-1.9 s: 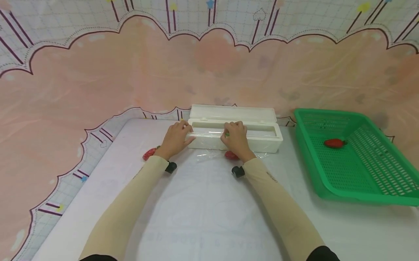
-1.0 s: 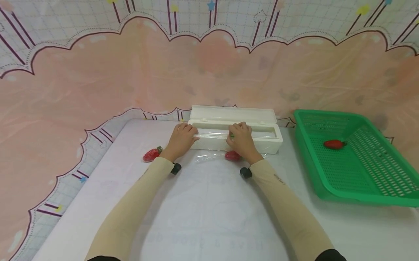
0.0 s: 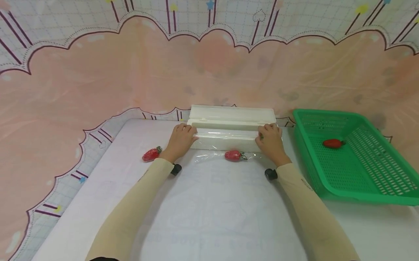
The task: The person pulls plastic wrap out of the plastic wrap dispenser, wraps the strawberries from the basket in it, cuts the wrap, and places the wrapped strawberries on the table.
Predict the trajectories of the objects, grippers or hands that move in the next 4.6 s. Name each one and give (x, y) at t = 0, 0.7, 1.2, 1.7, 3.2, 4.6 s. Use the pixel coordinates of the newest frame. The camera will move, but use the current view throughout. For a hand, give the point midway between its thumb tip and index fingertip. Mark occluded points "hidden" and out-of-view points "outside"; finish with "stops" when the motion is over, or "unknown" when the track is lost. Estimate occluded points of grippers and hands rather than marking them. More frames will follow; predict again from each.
red strawberry: (234, 155) (234, 155) (234, 155) (232, 155) (235, 181) (235, 176)
clear plastic wrap sheet: (226, 154) (226, 154) (230, 155) (233, 154) (234, 177) (234, 174)
small green slide cutter: (261, 136) (279, 136) stops
left hand: (192, 135) (193, 134) (217, 147) (222, 154) (226, 184) (226, 178)
right hand: (255, 137) (271, 136) (238, 155) (233, 156) (235, 182) (234, 177)

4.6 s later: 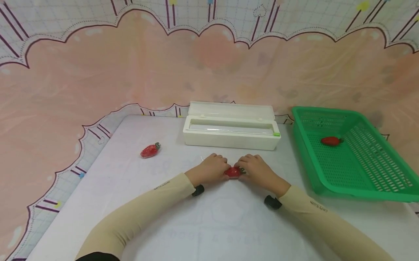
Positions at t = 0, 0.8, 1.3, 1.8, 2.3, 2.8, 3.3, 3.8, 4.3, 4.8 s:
red strawberry: (234, 173) (233, 168) (232, 166) stops
left hand: (224, 174) (225, 169) (225, 166) (225, 168) (222, 169) (218, 167) (227, 160) (229, 164) (228, 165) (223, 164)
right hand: (233, 173) (230, 166) (229, 166) (229, 169) (230, 165) (232, 166) (232, 164) (231, 166) (234, 168) (238, 168)

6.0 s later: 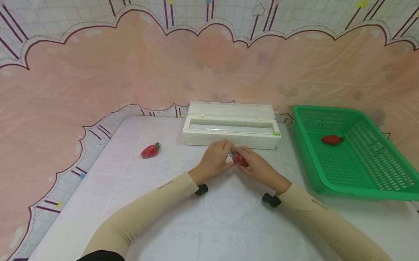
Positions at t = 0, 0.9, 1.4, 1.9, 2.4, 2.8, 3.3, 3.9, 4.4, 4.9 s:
red strawberry: (150, 151) (150, 151) (150, 151) (150, 151) (150, 151) (150, 151) (151, 149) (148, 135) stops
red strawberry: (239, 159) (236, 157) (233, 153) (229, 153) (210, 152) (180, 155) (160, 158) (154, 149) stops
clear plastic wrap sheet: (238, 159) (236, 157) (233, 153) (229, 153) (210, 152) (180, 155) (159, 159) (153, 149) stops
left hand: (231, 157) (231, 158) (228, 155) (219, 153) (204, 153) (176, 158) (148, 149) (145, 136) (145, 132) (177, 129)
right hand: (231, 157) (233, 157) (231, 155) (228, 155) (209, 152) (183, 155) (165, 159) (156, 150) (158, 149) (188, 148)

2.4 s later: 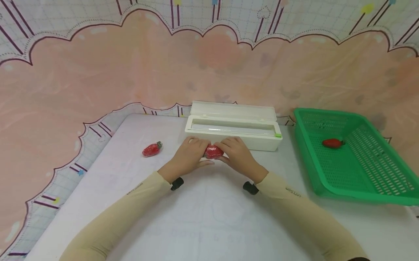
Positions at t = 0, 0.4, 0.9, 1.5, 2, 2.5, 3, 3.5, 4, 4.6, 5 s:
red strawberry: (152, 149) (152, 149) (152, 147) (150, 134) stops
red strawberry: (213, 152) (182, 153) (161, 155) (156, 147) (155, 151) stops
clear plastic wrap sheet: (213, 152) (182, 153) (160, 156) (155, 147) (154, 151) stops
left hand: (206, 153) (177, 158) (149, 148) (147, 135) (147, 131) (179, 129) (209, 131) (205, 135) (204, 132) stops
right hand: (211, 152) (185, 154) (166, 158) (157, 149) (160, 148) (190, 147) (247, 137) (258, 142) (257, 141) (254, 138) (252, 134)

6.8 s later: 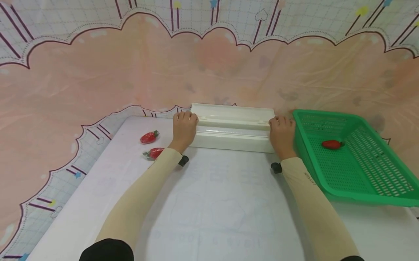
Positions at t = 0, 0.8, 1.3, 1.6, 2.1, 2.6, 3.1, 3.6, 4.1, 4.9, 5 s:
clear plastic wrap sheet: (233, 126) (234, 123) (235, 120) (236, 118) (236, 117) (237, 114) (238, 113) (239, 111) (238, 118) (230, 170) (230, 168)
left hand: (192, 118) (191, 113) (191, 106) (191, 103) (191, 98) (190, 91) (188, 88) (188, 83) (183, 94) (182, 186) (183, 187)
right hand: (267, 121) (269, 115) (272, 109) (273, 105) (276, 100) (281, 95) (285, 92) (288, 87) (293, 101) (270, 193) (267, 195)

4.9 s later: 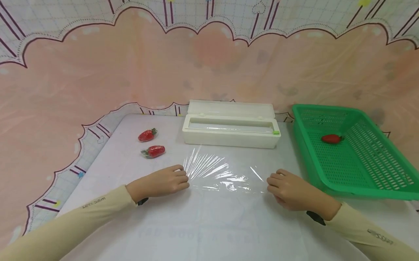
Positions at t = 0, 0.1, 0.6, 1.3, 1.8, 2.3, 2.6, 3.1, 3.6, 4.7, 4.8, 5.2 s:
red strawberry: (331, 138) (331, 138) (331, 138) (331, 138) (331, 138) (331, 138) (331, 138) (327, 138) (333, 127) (303, 127) (289, 134) (244, 157)
left hand: (181, 184) (182, 185) (187, 182) (186, 135) (182, 130) stops
right hand: (268, 190) (265, 192) (262, 186) (275, 149) (328, 103) (328, 126) (327, 137) (324, 141) (327, 131) (297, 130) (284, 136) (241, 158)

